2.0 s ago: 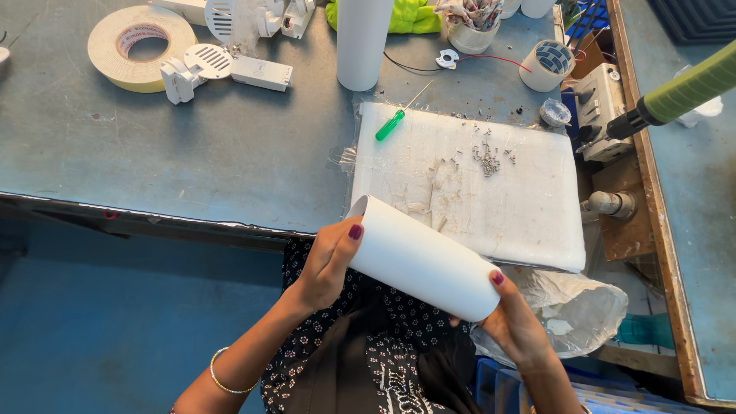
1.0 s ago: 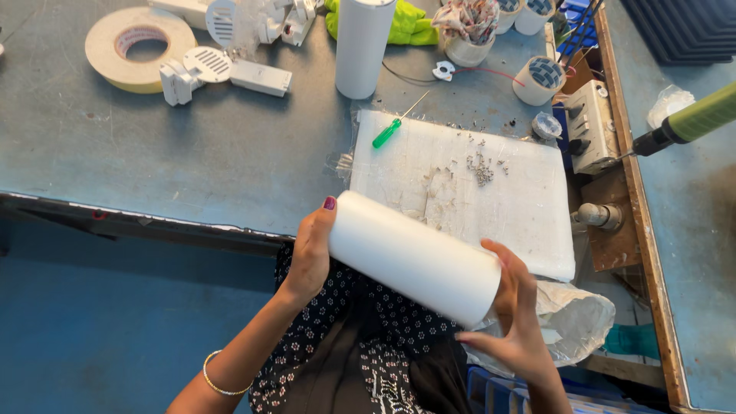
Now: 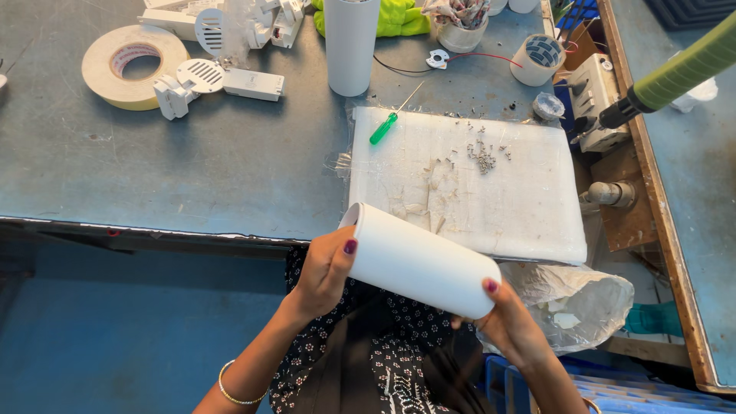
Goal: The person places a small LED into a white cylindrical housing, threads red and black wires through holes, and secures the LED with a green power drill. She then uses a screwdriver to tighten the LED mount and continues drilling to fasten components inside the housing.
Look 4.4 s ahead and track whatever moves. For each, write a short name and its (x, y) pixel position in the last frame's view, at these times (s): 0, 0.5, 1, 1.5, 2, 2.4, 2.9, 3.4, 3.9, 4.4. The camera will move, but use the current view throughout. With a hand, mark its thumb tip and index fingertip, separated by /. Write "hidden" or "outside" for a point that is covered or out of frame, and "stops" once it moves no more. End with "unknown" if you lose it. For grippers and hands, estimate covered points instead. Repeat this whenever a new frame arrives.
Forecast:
white cylindrical housing: (422, 262) (418, 261) (418, 256) (421, 272) (431, 265) (424, 262) (426, 272) (472, 255) (501, 250) (413, 253)
white threaded ring: (350, 223) (358, 216) (355, 211) (358, 217) (353, 217) (354, 216) (346, 215) (262, 160) (263, 150) (337, 194)
left hand: (351, 239)/(369, 256) (349, 239)/(358, 256) (331, 214)/(360, 235) (339, 207)/(364, 237) (345, 214)/(367, 248) (344, 235)/(363, 252) (337, 182)/(347, 222) (284, 167)/(273, 169) (263, 165)/(259, 164) (339, 161)/(338, 154)
right hand: (486, 283)/(461, 260) (496, 280)/(444, 266) (460, 332)/(495, 254) (448, 340)/(481, 296) (466, 327)/(496, 261) (497, 293)/(459, 266) (459, 343)/(490, 299) (520, 311)/(510, 268) (545, 308)/(515, 262) (477, 315)/(449, 276)

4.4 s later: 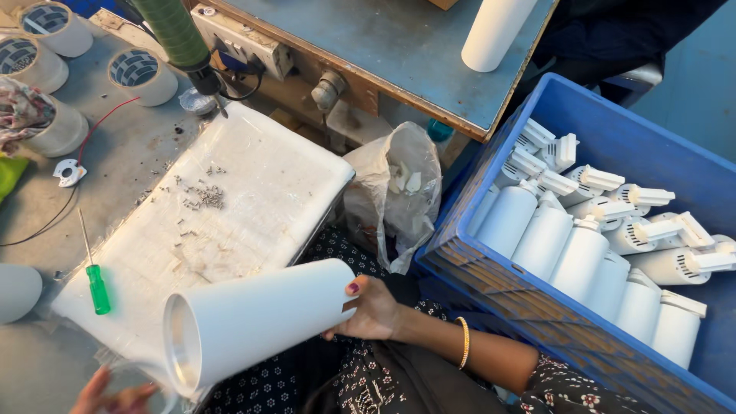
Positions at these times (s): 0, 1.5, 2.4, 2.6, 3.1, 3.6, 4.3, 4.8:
white cylindrical housing: (260, 322) (140, 401) (137, 317) (141, 313) (146, 303) (146, 303) (139, 313) (143, 310)
white threaded ring: (138, 389) (429, 50) (422, 67) stops
left hand: (126, 340)/(120, 333) outside (48, 338)/(67, 292) (53, 332)/(69, 286) (58, 330)/(79, 279) (61, 329)/(78, 280) (47, 332)/(70, 285) outside/(77, 275)
right hand: (350, 288)/(307, 291) (423, 56)/(431, 48) (297, 304)/(279, 306) (267, 309)/(254, 299) (257, 311)/(236, 299) (300, 298)/(294, 296) (457, 361)/(455, 363) (477, 307)/(487, 321)

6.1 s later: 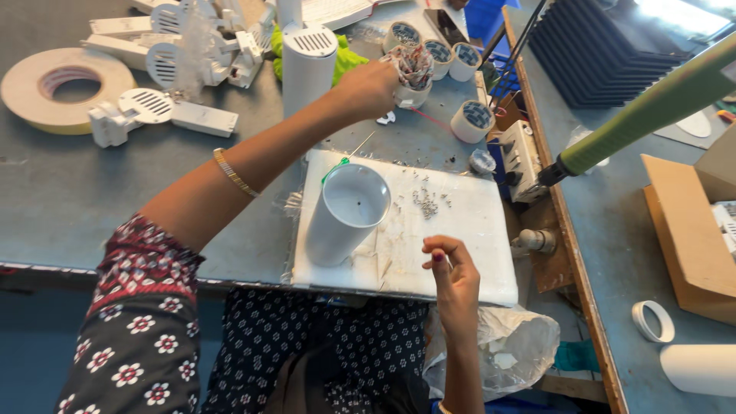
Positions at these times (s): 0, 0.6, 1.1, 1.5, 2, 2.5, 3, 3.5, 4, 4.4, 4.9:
white cylindrical housing: (346, 214) (364, 231) (377, 271) (379, 271) (383, 273) (392, 277) (394, 269) (339, 231) stops
LED chip with red and black wires: (388, 115) (380, 185) (401, 217) (405, 217) (411, 223) (415, 225) (411, 218) (379, 183) stops
scrap of beige tape: hidden hidden hidden hidden hidden hidden (417, 267) (591, 332) hidden hidden hidden
left hand: (385, 93)/(391, 82) (367, 203)/(373, 197) (397, 237)/(405, 236) (400, 238)/(405, 237) (407, 243)/(407, 241) (414, 248)/(413, 243) (401, 236)/(403, 232) (357, 191)/(369, 184) (369, 192)/(376, 191) (365, 187)/(372, 188) (361, 191)/(370, 193)
right hand: (434, 251)/(426, 243) (396, 250)/(396, 234) (367, 282)/(373, 274) (371, 288)/(378, 286) (383, 285)/(392, 279) (394, 290)/(401, 279) (421, 298)/(432, 292) (590, 351)/(597, 350) (517, 338)/(522, 336) (508, 330)/(518, 321) (416, 306)/(421, 303)

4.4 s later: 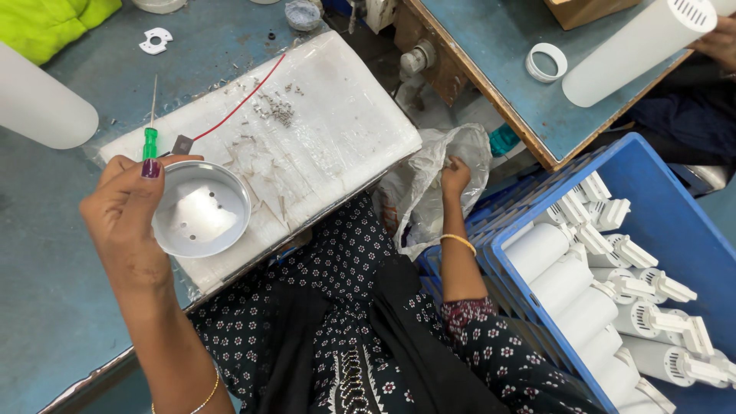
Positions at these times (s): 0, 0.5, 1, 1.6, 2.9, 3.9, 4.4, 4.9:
white cylindrical housing: (202, 215) (205, 218) (192, 210) (172, 197) (218, 190) (218, 190) (243, 190) (241, 220)
LED chip with red and black wires: (182, 145) (184, 148) (174, 142) (129, 124) (244, 211) (159, 80) (212, 174) (239, 227)
left hand: (157, 165)/(178, 153) (158, 172)/(181, 160) (143, 162)/(174, 153) (88, 143)/(133, 140) (192, 247)/(178, 200) (115, 128)/(115, 139) (204, 157)/(202, 157) (210, 182)/(216, 182)
right hand: (446, 157)/(449, 143) (363, 196)/(367, 189) (359, 215)/(369, 211) (247, 273)/(224, 169) (312, 191)/(297, 179) (255, 68)/(246, 51) (281, 151)/(275, 142) (289, 175)/(280, 174)

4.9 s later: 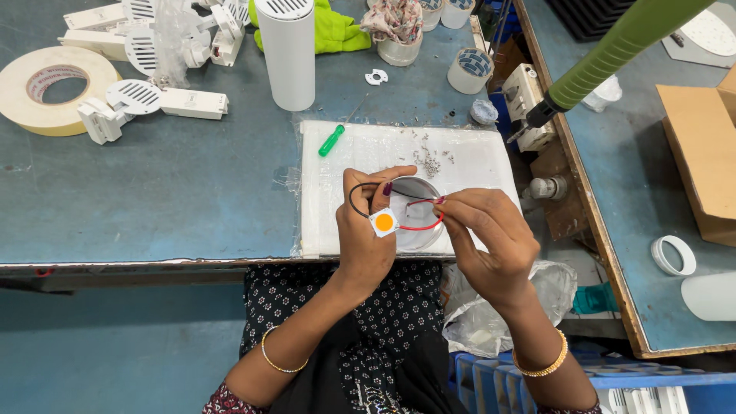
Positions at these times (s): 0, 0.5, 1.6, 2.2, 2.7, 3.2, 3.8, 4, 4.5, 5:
white cylindrical housing: (407, 216) (404, 217) (388, 237) (389, 232) (387, 224) (394, 201) stops
LED chip with red and black wires: (384, 222) (383, 222) (410, 255) (405, 255) (409, 261) (389, 216) (391, 180) (385, 161) (388, 161) (393, 166)
left hand: (389, 181)/(387, 183) (390, 181)/(385, 184) (369, 214)/(361, 200) (364, 215)/(361, 204) (372, 244)/(362, 236) (381, 228)/(373, 201) (368, 183)/(367, 183) (364, 172)/(363, 175) (370, 182)/(364, 185) (381, 175)/(387, 162)
right hand: (441, 209)/(444, 203) (435, 212)/(436, 205) (400, 219)/(397, 204) (394, 215)/(393, 200) (393, 208)/(395, 192) (393, 195)/(399, 198) (400, 189)/(407, 186) (400, 174)/(405, 182) (407, 192)/(414, 196) (411, 197)/(421, 192)

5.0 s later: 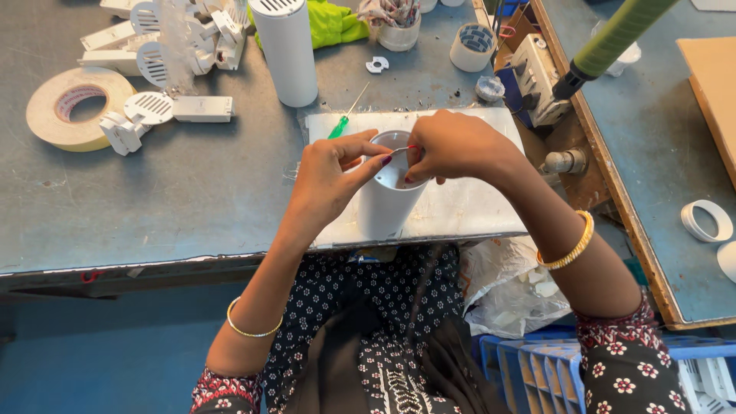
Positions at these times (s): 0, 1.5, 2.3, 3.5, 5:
white cylindrical housing: (390, 184) (372, 167) (370, 167) (372, 172) (366, 192)
thin paste applicator stick: hidden (503, 81) (503, 85) (509, 83) (415, 136)
left hand: (384, 161)/(390, 148) (387, 164)/(390, 159) (389, 163)/(393, 160) (390, 160)/(394, 156) (385, 141)/(403, 147)
right hand: (418, 180)/(428, 175) (508, 80)/(507, 77) (511, 84)/(504, 85) (516, 74)/(511, 75) (436, 153)/(432, 144)

